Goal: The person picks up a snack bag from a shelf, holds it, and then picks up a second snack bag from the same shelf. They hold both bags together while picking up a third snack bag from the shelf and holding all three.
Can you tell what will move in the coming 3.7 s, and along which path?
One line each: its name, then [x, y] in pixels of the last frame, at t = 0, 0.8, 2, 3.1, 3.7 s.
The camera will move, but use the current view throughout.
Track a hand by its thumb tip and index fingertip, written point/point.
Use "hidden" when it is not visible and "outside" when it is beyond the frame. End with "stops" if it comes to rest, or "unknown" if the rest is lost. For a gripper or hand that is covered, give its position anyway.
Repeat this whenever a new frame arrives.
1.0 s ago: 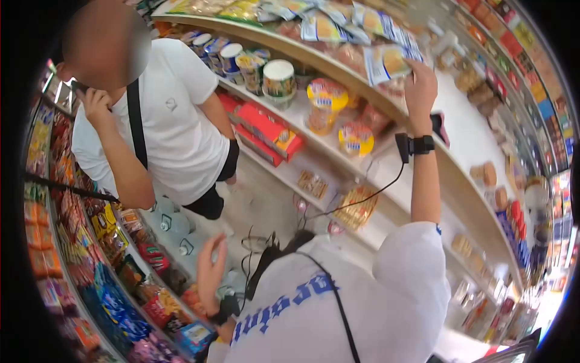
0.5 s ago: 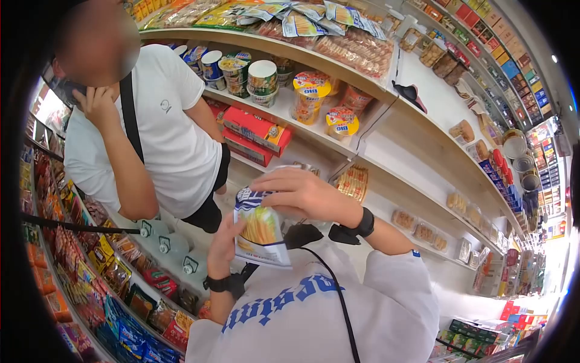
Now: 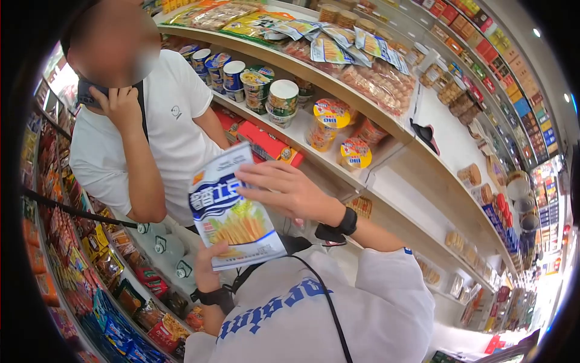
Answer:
blue and white potato snack bag: [232, 211] [227, 159] [196, 166] hidden hidden
blue and white potato snack bag: [330, 51] [328, 44] [225, 173] [171, 212] [166, 314]
blue and white potato snack bag: [372, 44] [372, 44] [372, 44] [326, 10] [179, 308]
left hand: [223, 241]/[221, 219] [222, 171]/[222, 165] [203, 175]/[213, 170] [173, 215]/[169, 207] [183, 304]/[169, 293]
right hand: [265, 201]/[243, 189] [328, 58]/[327, 45] [260, 182]/[239, 166] [334, 26]/[339, 21] [205, 284]/[186, 291]

